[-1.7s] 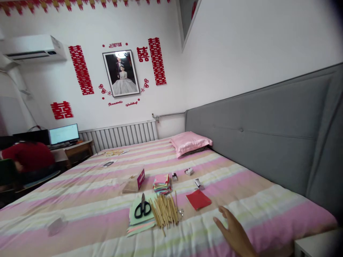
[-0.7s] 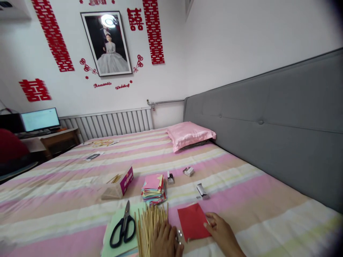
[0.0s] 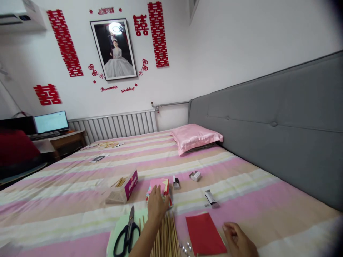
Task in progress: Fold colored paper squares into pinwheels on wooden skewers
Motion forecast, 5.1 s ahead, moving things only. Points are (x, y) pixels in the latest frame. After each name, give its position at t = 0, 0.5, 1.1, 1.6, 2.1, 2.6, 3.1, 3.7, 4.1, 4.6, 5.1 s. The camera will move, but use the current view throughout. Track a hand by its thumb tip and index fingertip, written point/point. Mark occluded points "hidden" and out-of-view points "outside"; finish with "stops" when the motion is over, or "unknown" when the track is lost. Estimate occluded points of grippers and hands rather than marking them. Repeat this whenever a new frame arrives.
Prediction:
small bunch of colored paper squares: (160, 186) (157, 185) (153, 183) (203, 227) stops
bright pink pinwheel paper: (158, 183) (156, 183) (151, 178) (202, 224) (203, 229) (203, 229) (203, 229) (203, 229) (203, 229) (203, 229) (203, 225)
left hand: (166, 195)/(160, 186) (164, 186)/(160, 190) (146, 183)/(149, 185) (200, 238)/(197, 239) unknown

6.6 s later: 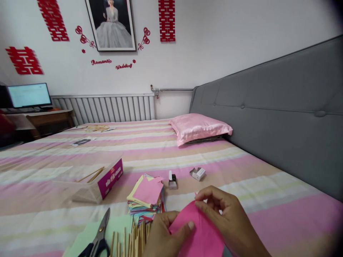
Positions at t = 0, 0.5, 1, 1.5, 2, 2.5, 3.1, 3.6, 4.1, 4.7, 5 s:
bright pink pinwheel paper: (197, 231) (167, 204) (187, 216) (186, 221) (185, 221) (187, 222) (187, 221) (187, 219) (188, 223) (168, 208) (173, 209)
left hand: (195, 221)/(192, 235) (161, 198)/(165, 200) (176, 212)/(182, 217) (176, 211)/(183, 214) (180, 212)/(183, 210) (182, 213)/(185, 212) (189, 216)/(185, 207) (189, 217)/(184, 209) (186, 217)/(183, 209) (166, 201)/(165, 200) (170, 203)/(171, 206)
right hand: (196, 200)/(196, 203) (206, 202)/(203, 195) (201, 231)/(193, 232) (192, 236)/(196, 242) (189, 219)/(197, 225) (190, 216)/(198, 225) (189, 219)/(196, 224) (191, 212)/(191, 187) (198, 196)/(200, 180) (190, 235)/(178, 223) (181, 234)/(177, 232)

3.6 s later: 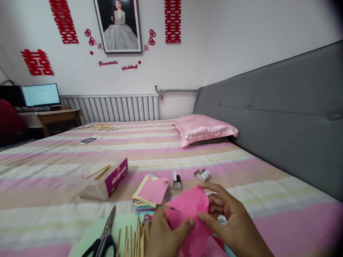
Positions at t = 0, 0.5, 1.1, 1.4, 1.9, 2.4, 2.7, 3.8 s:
bright pink pinwheel paper: (192, 219) (194, 223) (174, 208) (178, 209) (181, 209) (185, 209) (186, 208) (195, 221)
left hand: (197, 217)/(191, 209) (194, 217)/(189, 209) (174, 200)/(173, 199) (178, 201)/(179, 205) (182, 206)/(179, 209) (187, 207)/(183, 206) (190, 208)/(185, 204) (190, 209)/(195, 214)
right hand: (200, 212)/(198, 187) (207, 196)/(207, 180) (198, 235)/(186, 222) (190, 233)/(186, 231) (190, 215)/(194, 223) (193, 209)/(202, 221) (193, 208)/(203, 221) (203, 214)/(198, 188)

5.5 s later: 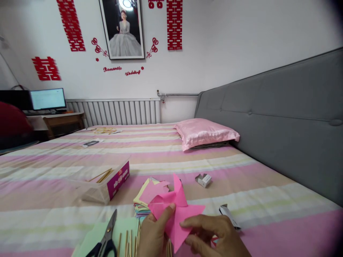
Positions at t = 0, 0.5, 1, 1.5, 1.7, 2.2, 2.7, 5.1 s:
bright pink pinwheel paper: (176, 211) (182, 210) (185, 208) (188, 209) (186, 209) (194, 213) (199, 230) (182, 208)
left hand: (178, 204)/(176, 210) (183, 207)/(179, 219) (189, 209)/(186, 201) (192, 210)/(191, 214) (186, 207)/(187, 218) (194, 213)/(194, 219) (203, 233)/(197, 234) (184, 210)/(183, 219)

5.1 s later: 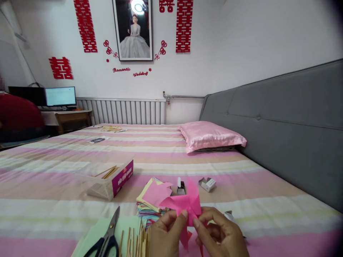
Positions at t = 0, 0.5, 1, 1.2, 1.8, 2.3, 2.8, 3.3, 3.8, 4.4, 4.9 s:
bright pink pinwheel paper: (186, 209) (189, 208) (177, 201) (175, 200) (174, 199) (174, 199) (174, 199) (174, 199) (181, 203) (189, 213) (190, 212)
small metal thumbtack: hidden hidden (226, 232) (226, 232) (226, 232) hidden hidden hidden (215, 203) (197, 218) (194, 216)
left hand: (188, 211)/(187, 220) (194, 211)/(191, 220) (178, 201)/(176, 209) (175, 199)/(174, 206) (174, 201)/(173, 205) (173, 200)/(174, 206) (174, 200)/(174, 206) (175, 200)/(174, 206) (181, 204)/(180, 211) (189, 213)/(191, 223) (190, 212)/(187, 224)
right hand: (193, 220)/(200, 231) (194, 218)/(198, 232) (216, 206)/(214, 201) (233, 212)/(234, 210) (242, 229)/(229, 228) (236, 235)/(226, 229) (218, 217)/(210, 220) (217, 208)/(209, 209) (215, 200)/(213, 200) (200, 218)/(203, 221) (199, 221)/(198, 221)

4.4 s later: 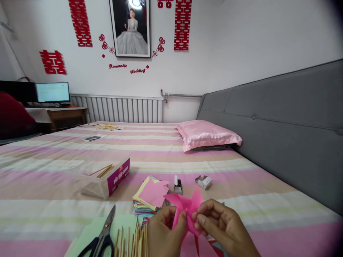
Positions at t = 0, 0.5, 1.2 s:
right hand: (196, 216)/(200, 219) (195, 219)/(195, 218) (195, 223)/(193, 228)

